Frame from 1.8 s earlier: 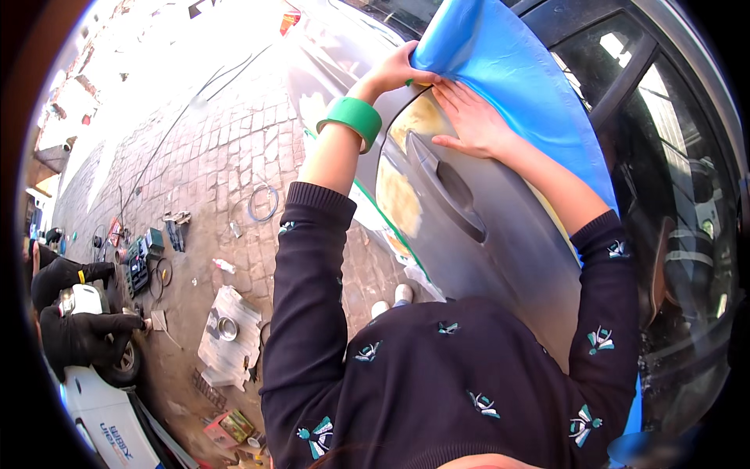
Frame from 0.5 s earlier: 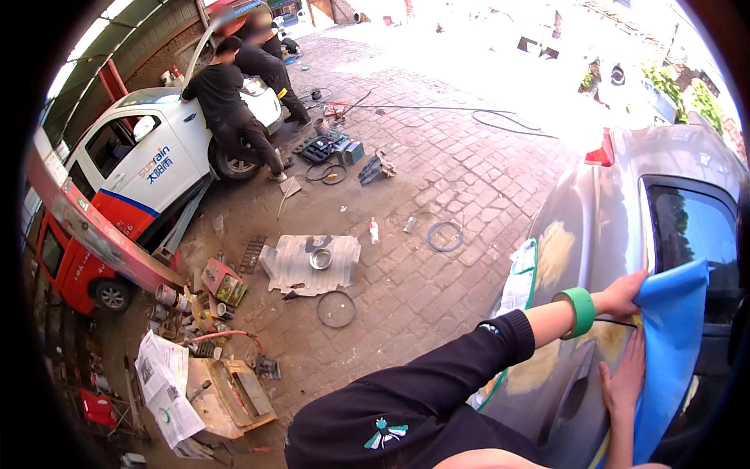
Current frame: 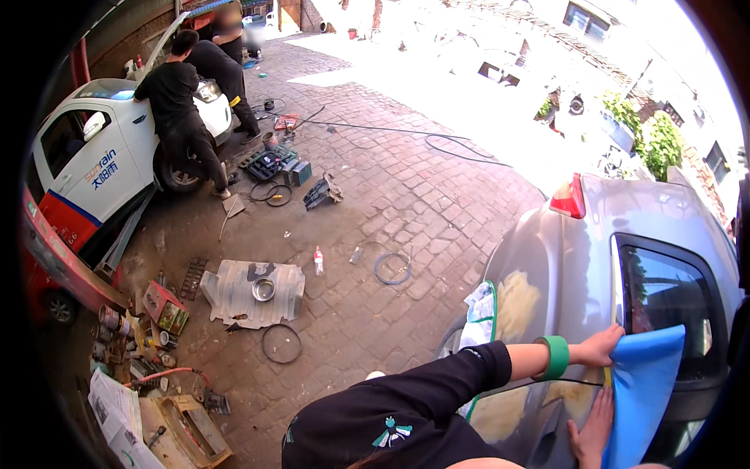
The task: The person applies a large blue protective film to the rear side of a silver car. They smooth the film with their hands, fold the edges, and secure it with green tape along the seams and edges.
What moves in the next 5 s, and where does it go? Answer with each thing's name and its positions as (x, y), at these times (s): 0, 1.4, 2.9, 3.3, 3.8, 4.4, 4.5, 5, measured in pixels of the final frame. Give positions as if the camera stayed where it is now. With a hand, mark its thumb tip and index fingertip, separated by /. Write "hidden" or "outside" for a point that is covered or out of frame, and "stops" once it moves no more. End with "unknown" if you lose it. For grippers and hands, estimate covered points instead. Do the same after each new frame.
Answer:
blue masking film roll with yellow tape edge: (642, 378) (641, 380) (620, 448) (624, 440) (628, 428) (622, 432) (624, 432) (638, 368)
left hand: (608, 363)/(621, 338) (610, 362)/(618, 338) (618, 342)/(631, 313) (619, 345)/(637, 314) (614, 344)/(634, 315) (624, 328)/(633, 301) (624, 326)/(633, 300) (614, 321)/(625, 293)

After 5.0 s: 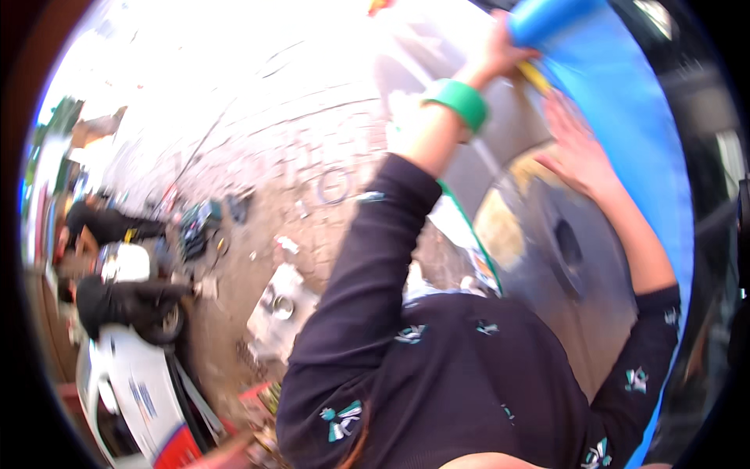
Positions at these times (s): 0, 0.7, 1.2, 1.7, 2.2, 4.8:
blue masking film roll with yellow tape edge: (609, 88) (586, 55) (584, 55) (586, 50) (643, 146) (586, 63)
left hand: (534, 56)/(518, 20) (536, 68)/(516, 33) (529, 62)/(522, 34) (536, 56)/(517, 20) (519, 30)/outside (523, 39)/(505, 4)

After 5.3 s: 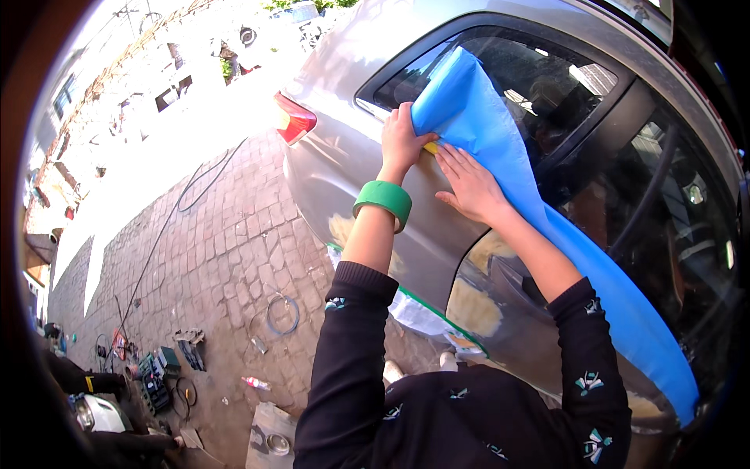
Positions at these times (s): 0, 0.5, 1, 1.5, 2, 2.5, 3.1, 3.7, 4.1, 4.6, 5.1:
blue masking film roll with yellow tape edge: (480, 127) (489, 143) (463, 116) (465, 112) (459, 112) (453, 105) (449, 101) (451, 105) (451, 106) (436, 91) (419, 84)
left hand: (434, 138)/(413, 109) (428, 158)/(430, 130) (409, 124)/(382, 104) (397, 114)/(372, 93) (395, 109)/(368, 86) (394, 106)/(370, 82) (392, 103)/(370, 79) (395, 102)/(373, 79) (395, 103)/(375, 82) (386, 104)/(370, 77) (381, 96)/(357, 67)
right hand: (436, 195)/(439, 154) (431, 199)/(432, 157) (429, 198)/(427, 150) (437, 199)/(431, 151) (439, 199)/(433, 151) (417, 181)/(406, 137) (417, 181)/(406, 138) (425, 187)/(413, 143) (417, 179)/(404, 137) (404, 166)/(388, 127) (407, 168)/(389, 127)

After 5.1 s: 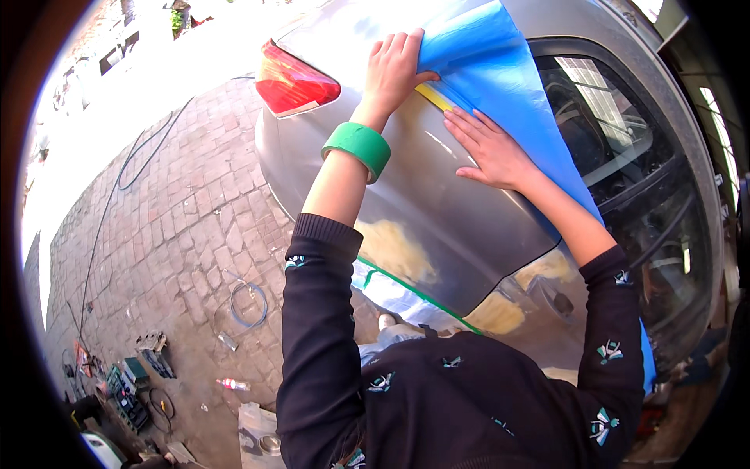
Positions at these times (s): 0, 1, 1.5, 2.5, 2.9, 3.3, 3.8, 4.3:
blue masking film roll with yellow tape edge: (498, 80) (508, 90) (512, 89) (506, 98) (494, 83) (495, 70) (477, 60) (486, 64)
left hand: (436, 75)/(418, 30) (422, 80)/(412, 41) (423, 80)/(416, 40) (410, 77)/(415, 42) (413, 72)/(404, 38) (422, 68)/(397, 39) (427, 58)/(399, 34) (424, 61)/(399, 38)
right hand: (458, 171)/(447, 120) (463, 175)/(453, 123) (462, 171)/(448, 119) (433, 147)/(420, 97) (429, 148)/(419, 99) (442, 153)/(431, 104) (444, 152)/(438, 101) (436, 147)/(428, 97)

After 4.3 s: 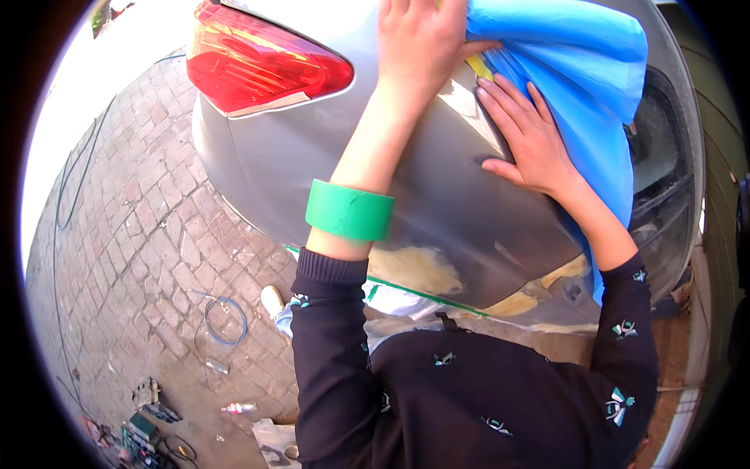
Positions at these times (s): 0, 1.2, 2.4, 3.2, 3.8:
blue masking film roll with yellow tape edge: (580, 76) (541, 103) (529, 29) (527, 46) (528, 42)
left hand: (477, 38)/outside (439, 43)/(422, 1) (425, 33)/outside (407, 3)/outside (402, 3)/outside
right hand: (482, 158)/(480, 91) (442, 140)/(449, 74) (463, 139)/(467, 72) (458, 137)/(464, 70) (458, 128)/(452, 61)

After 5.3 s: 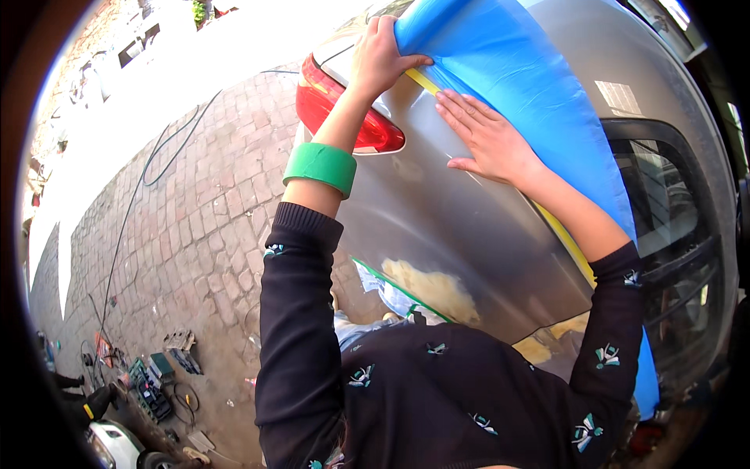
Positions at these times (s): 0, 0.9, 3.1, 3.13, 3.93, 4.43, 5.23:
blue masking film roll with yellow tape edge: (516, 76) (510, 105) (470, 52) (467, 50) (434, 34) (437, 25) (427, 17)
left hand: (429, 61)/(395, 25) (387, 43)/(380, 28) outside outside outside (373, 43)/(387, 39) (373, 27)/(385, 31)
right hand: (445, 162)/(440, 103) (382, 121)/(383, 66) (356, 75)/(412, 72) (352, 73)/(409, 70) (343, 65)/(396, 71) (353, 62)/(398, 67) (361, 61)/(404, 61)

